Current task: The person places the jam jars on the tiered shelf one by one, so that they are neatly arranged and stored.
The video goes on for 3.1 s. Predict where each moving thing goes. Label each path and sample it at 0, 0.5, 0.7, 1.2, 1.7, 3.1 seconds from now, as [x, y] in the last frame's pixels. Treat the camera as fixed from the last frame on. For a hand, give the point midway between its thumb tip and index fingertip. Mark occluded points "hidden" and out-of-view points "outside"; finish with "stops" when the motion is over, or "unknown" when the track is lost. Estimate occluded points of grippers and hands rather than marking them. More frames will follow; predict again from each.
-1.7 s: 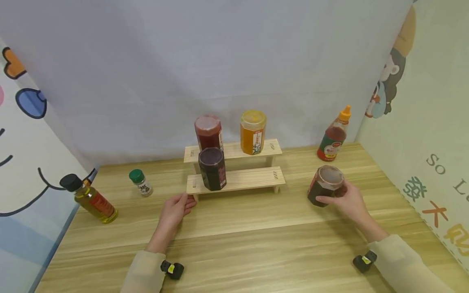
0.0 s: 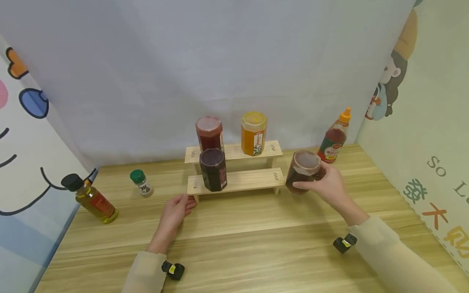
dark brown jam jar with clear lid: [302, 172] [279, 167] [269, 166] [264, 166] [260, 165] [258, 166]
right hand: [292, 171] [270, 166] [261, 165] [256, 166] [253, 165] [259, 166]

